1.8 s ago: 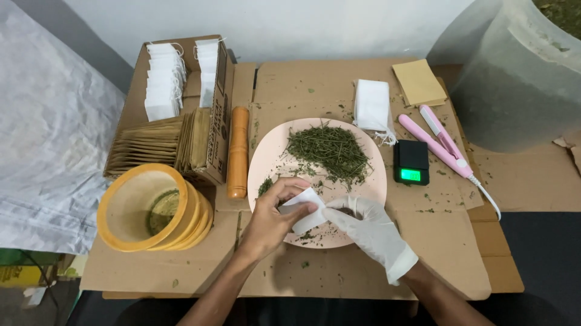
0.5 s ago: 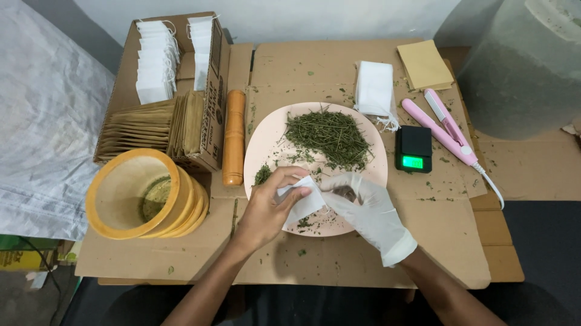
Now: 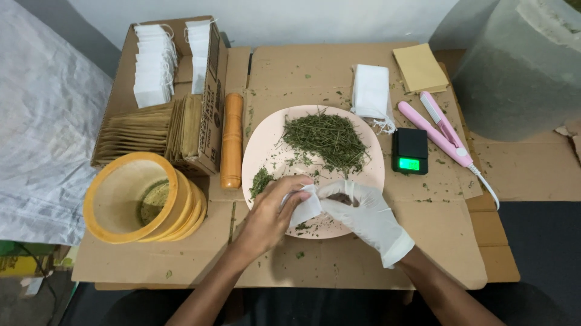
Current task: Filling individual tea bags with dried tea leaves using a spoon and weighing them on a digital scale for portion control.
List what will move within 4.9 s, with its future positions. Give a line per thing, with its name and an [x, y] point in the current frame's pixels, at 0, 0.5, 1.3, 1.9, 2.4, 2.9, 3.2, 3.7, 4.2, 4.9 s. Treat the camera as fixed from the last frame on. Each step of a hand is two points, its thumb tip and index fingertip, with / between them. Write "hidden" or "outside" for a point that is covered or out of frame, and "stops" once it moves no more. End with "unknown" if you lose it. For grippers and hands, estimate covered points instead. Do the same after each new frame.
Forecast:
white drawstring tea bag: [305, 205] [307, 195] [309, 195] [309, 196] [311, 198] [316, 207] [320, 211] [316, 211] [308, 203] [305, 204]
left hand: [307, 198]/[314, 183] [314, 202]/[316, 183] [305, 191]/[311, 188] [304, 192]/[314, 189] [309, 195]/[319, 182] [314, 201]/[325, 195] [318, 206]/[330, 201] [329, 236]/[329, 189] [320, 223]/[317, 187] [320, 223]/[316, 184]
right hand: [317, 205]/[314, 194] [326, 199]/[325, 186] [323, 199]/[321, 182] [315, 209]/[307, 196] [322, 209]/[318, 190] [317, 219]/[309, 203] [316, 225]/[306, 214] [324, 213]/[319, 214] [329, 213]/[316, 201] [321, 210]/[316, 195]

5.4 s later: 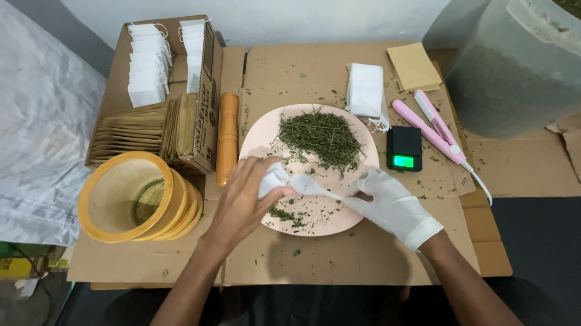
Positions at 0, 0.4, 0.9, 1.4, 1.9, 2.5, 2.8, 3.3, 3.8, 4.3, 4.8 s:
white drawstring tea bag: [273, 180] [253, 184] [257, 170] [257, 175] [259, 178] [266, 183] [268, 183] [277, 187] [289, 194] [284, 188] [261, 174]
white plastic spoon: [325, 192] [329, 166] [333, 169] [297, 180] [302, 195] [321, 191] [323, 188] [330, 176] [313, 192] [315, 186] [307, 195]
left hand: [289, 194]/[279, 161] [270, 195]/[261, 167] [273, 174]/[264, 148] [272, 185]/[265, 158] [273, 188]/[264, 160] [284, 194]/[271, 163] [284, 196]/[272, 164] [295, 203]/[282, 168] [304, 212]/[293, 177] [297, 205]/[287, 163] [273, 187]/[261, 151]
right hand: [348, 204]/[348, 195] [349, 177]/[344, 161] [348, 170]/[347, 162] [317, 186]/[308, 179] [324, 202]/[315, 194] [333, 179]/[331, 180] [327, 176]/[331, 183] [358, 164]/[351, 165] [328, 192]/[320, 188] [338, 193]/[327, 183] [322, 184]/[317, 186]

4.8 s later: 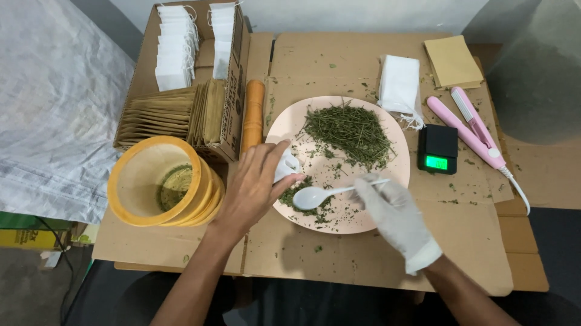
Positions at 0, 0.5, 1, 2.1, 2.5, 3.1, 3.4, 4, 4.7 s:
white drawstring tea bag: [287, 167] [282, 164] [279, 163] [293, 173] [298, 178] [309, 185] [301, 177] [291, 171] [294, 172]
white plastic spoon: [334, 191] [319, 185] [323, 177] [351, 178] [364, 167] [341, 186] [356, 166] [342, 186] [361, 160]
left hand: [299, 180]/[288, 142] [297, 177]/[285, 140] [294, 175]/[281, 141] [307, 190]/[295, 151] [312, 197]/[302, 157] [321, 201]/[317, 165] [313, 191]/[306, 156] [306, 185]/[297, 149] [309, 189]/[296, 150]
right hand: [350, 180]/[344, 182] [332, 177]/[327, 180] [336, 170]/[328, 169] [363, 161]/[361, 168] [391, 153]/[381, 159] [354, 190]/[347, 186] [389, 168]/[386, 171] [344, 166]/[344, 177] [387, 146]/[373, 149]

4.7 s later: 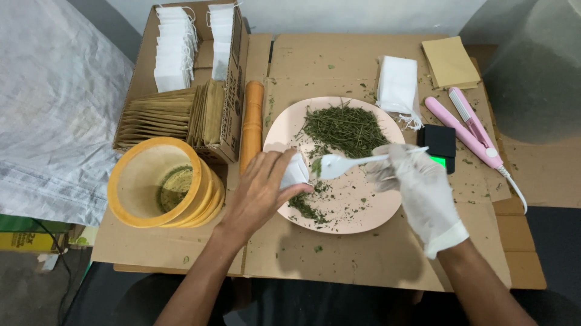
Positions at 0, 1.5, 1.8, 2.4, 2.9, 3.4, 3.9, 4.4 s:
white drawstring tea bag: [295, 172] [299, 172] [289, 167] [288, 167] [295, 170] [303, 178] [294, 170] [282, 164]
white plastic spoon: [361, 160] [355, 172] [351, 169] [340, 182] [367, 161] [335, 181] [370, 160] [345, 186]
left hand: [309, 189]/[297, 150] [308, 185]/[300, 149] [300, 179]/[291, 144] [298, 183]/[289, 144] [305, 187]/[296, 149] [312, 193]/[305, 158] [301, 181]/[296, 151] [289, 174]/[283, 141]
right hand: [388, 146]/[374, 149] [374, 163]/[362, 169] [368, 163]/[354, 167] [353, 170]/[349, 175] [394, 151]/[383, 153] [349, 185]/[335, 173] [394, 151]/[380, 155] [356, 173]/[352, 179]

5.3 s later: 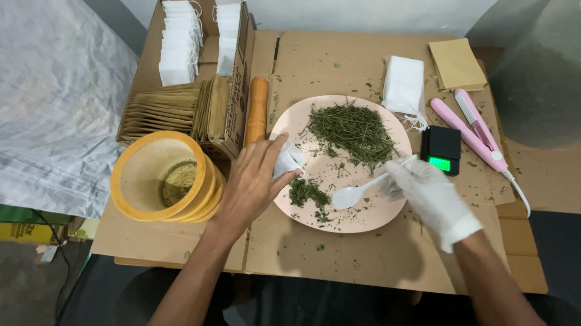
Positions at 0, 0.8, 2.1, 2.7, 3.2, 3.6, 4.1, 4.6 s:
white drawstring tea bag: [288, 159] [282, 154] [292, 164] [295, 166] [301, 167] stops
white plastic spoon: [369, 185] [361, 163] [343, 175] [338, 182] [364, 159] [351, 162] [365, 159] [363, 163]
left hand: [297, 173]/[288, 135] [295, 169]/[277, 134] [301, 173]/[295, 146] [302, 176]/[298, 148] [309, 183]/[302, 149] [317, 192]/[308, 142] [309, 176]/[305, 160] [322, 194]/[305, 144]
right hand: [376, 167]/[373, 175] [387, 150]/[371, 155] [358, 168]/[345, 177] [356, 168]/[343, 182] [394, 150]/[381, 150] [372, 167]/[363, 156] [392, 155]/[378, 156] [387, 156]/[376, 152]

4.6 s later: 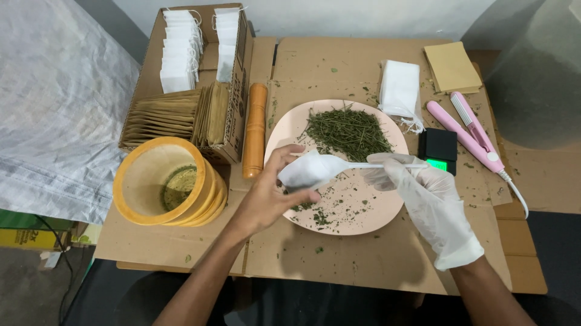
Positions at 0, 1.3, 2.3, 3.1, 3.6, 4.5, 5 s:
white drawstring tea bag: [302, 171] [279, 158] [280, 158] [306, 176] [287, 162] [280, 158] [295, 171]
white plastic spoon: [358, 166] [351, 169] [338, 182] [346, 178] [378, 157] [350, 184] [350, 165]
left hand: [319, 197]/[301, 148] [292, 167]/[282, 136] [295, 170]/[283, 140] [317, 194]/[313, 161] [299, 173]/[291, 143] [290, 170]/[281, 138] [306, 186]/[300, 153]
right hand: [381, 159]/[371, 155] [364, 164]/[354, 162] [355, 168]/[348, 180] [360, 180]/[347, 174] [403, 156]/[386, 157] [366, 168]/[362, 170] [374, 165]/[365, 161]

